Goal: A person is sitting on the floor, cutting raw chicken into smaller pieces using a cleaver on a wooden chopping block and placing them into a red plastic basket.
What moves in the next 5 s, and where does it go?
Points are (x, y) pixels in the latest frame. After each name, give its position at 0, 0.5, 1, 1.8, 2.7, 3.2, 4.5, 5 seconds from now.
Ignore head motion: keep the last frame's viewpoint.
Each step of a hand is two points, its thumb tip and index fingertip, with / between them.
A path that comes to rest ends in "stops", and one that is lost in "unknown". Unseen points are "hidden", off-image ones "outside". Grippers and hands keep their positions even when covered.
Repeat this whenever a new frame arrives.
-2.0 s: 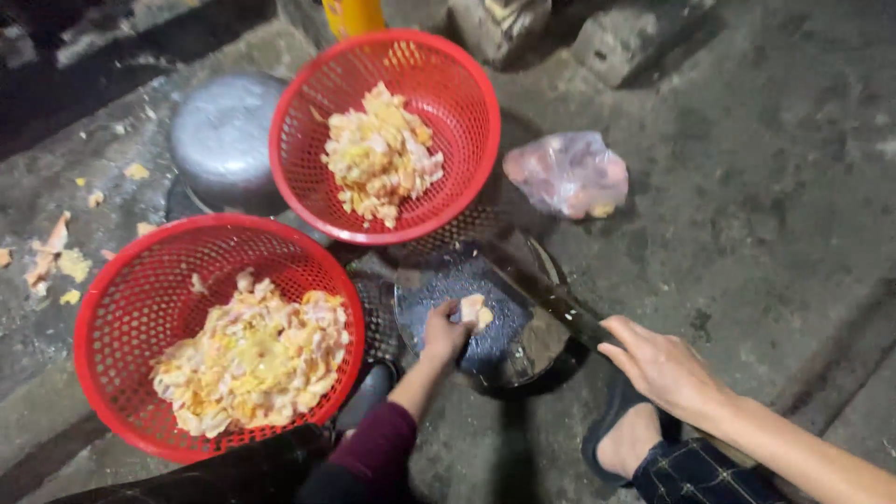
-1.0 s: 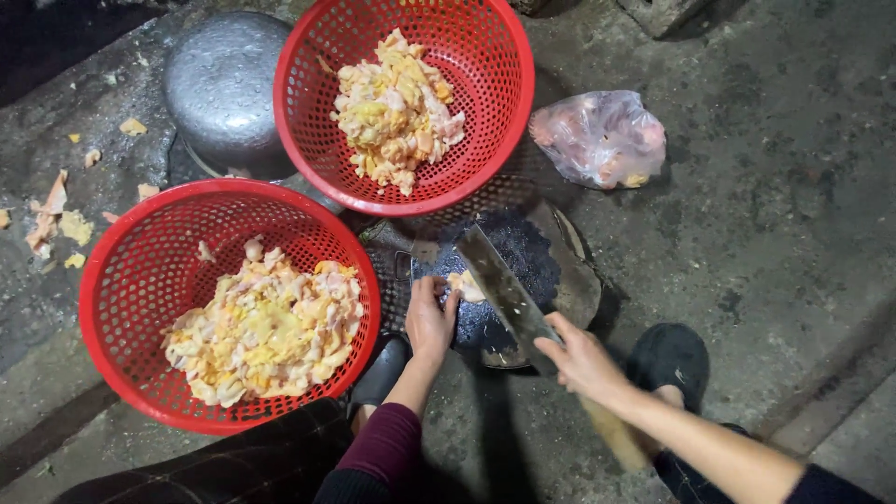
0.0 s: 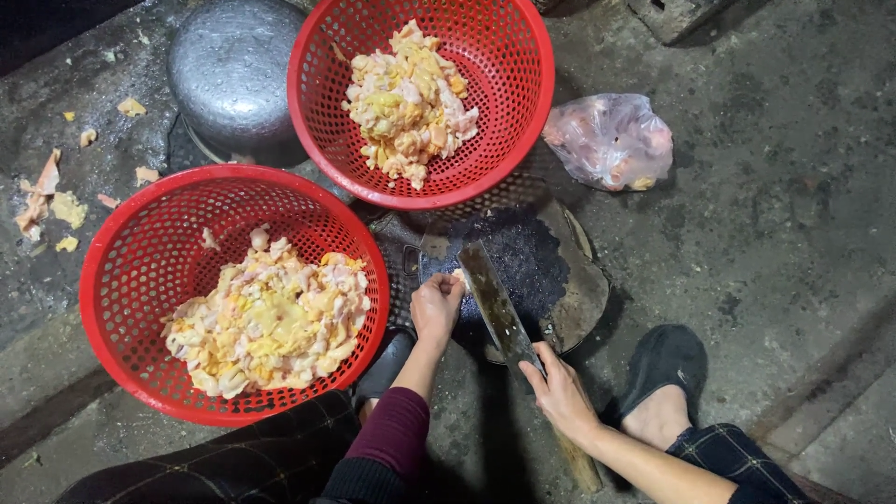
cleaver with wooden handle: (512, 339) (503, 321) (495, 315) (478, 286) (478, 286) (506, 295) (526, 321) (595, 282)
small pale piece of raw chicken: (459, 279) (454, 277) (456, 277) hidden hidden (465, 270) (478, 273) (478, 273)
left hand: (458, 287)/(456, 288) (456, 285)/(455, 289) (457, 287)/(456, 290) (448, 275)/(441, 278) (441, 265)/(431, 268) (448, 275)/(452, 270) (386, 219)/(385, 223) (405, 213)/(405, 211)
right hand: (522, 367)/(528, 356) (519, 350)/(524, 340) (515, 349)/(518, 329) (487, 313)/(489, 290) (489, 313)/(496, 312) (512, 322)/(525, 305) (555, 344)/(555, 338) (650, 296)/(639, 286)

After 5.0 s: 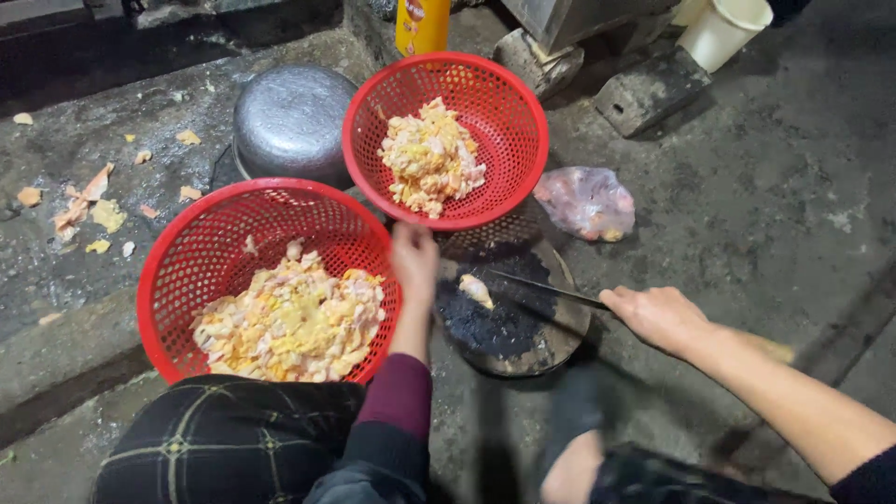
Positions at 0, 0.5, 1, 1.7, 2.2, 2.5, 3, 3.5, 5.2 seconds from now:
cleaver with wooden handle: (577, 295) (556, 308) (525, 333) (525, 331) (510, 304) (508, 323) (526, 329) (516, 309) hidden
left hand: (425, 233)/(425, 231) (483, 312)/(478, 310) (487, 311)/(486, 301) (482, 315)/(481, 304) (480, 316)/(476, 305) (474, 315)/(473, 311) (472, 316)/(472, 310) (475, 328)/(472, 307) (343, 317)/(329, 296)
right hand: (621, 305)/(613, 298) (581, 325)/(579, 316) (562, 354)/(557, 343) (560, 352)/(554, 341) (533, 324)/(535, 313) (539, 339)/(532, 328) (553, 347)/(554, 337) (534, 333)/(535, 317) unknown

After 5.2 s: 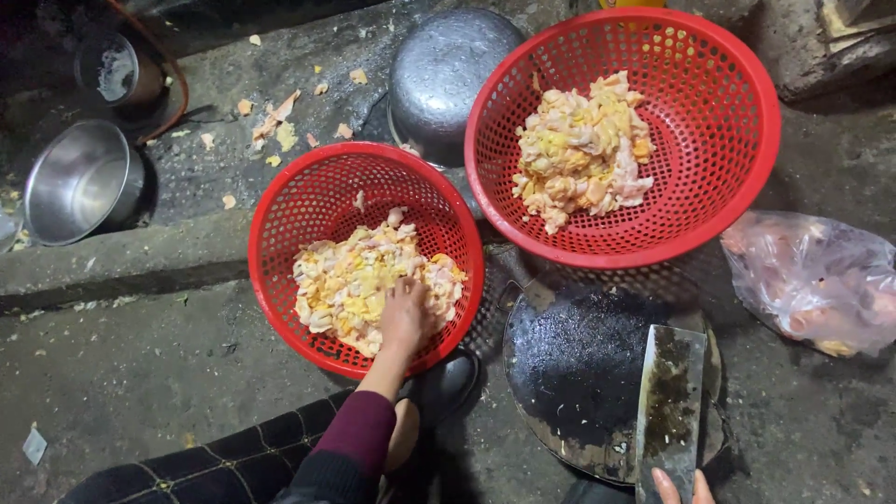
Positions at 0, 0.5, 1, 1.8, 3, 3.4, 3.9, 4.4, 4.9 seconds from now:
cleaver with wooden handle: hidden hidden (682, 461) (694, 482) outside (698, 488) (638, 420) (671, 477) (669, 452)
long yellow strip of fatty chicken: (406, 284) (360, 285) (455, 319) (608, 404) (618, 411) (634, 419) (635, 418) (641, 421) (628, 416)
left hand: (432, 318)/(426, 292) (370, 288)/(349, 280) (432, 315)/(434, 318) (557, 402)/(556, 372) (607, 421)/(596, 393) (621, 428)/(618, 409) (623, 434)/(625, 427) (624, 437)/(628, 418) (613, 441)/(610, 421)

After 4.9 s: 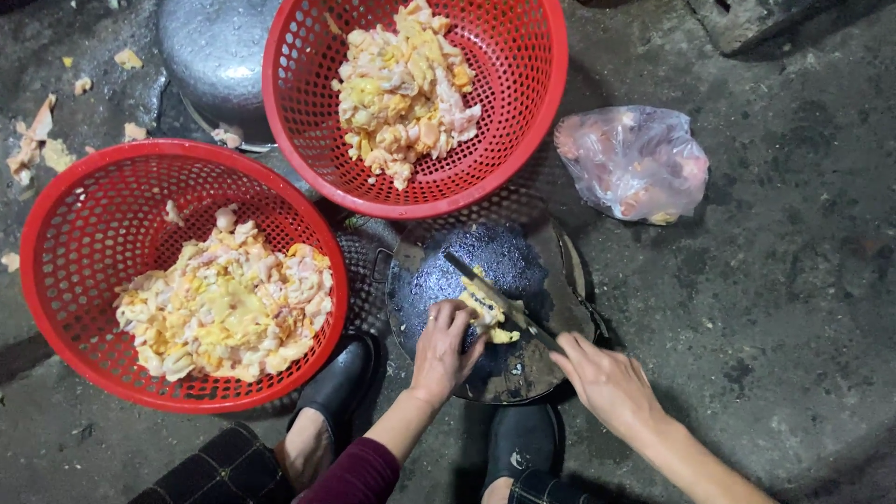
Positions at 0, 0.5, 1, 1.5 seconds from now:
cleaver with wooden handle: (526, 322) (477, 302) (540, 361) (492, 300)
left hand: (483, 333)/(474, 316) (487, 337)/(480, 331) (481, 340)/(482, 321) (473, 361)/(481, 337)
right hand: (558, 359)/(566, 346) (508, 332)/(510, 320) (578, 405)/(583, 390) (526, 336)/(532, 321)

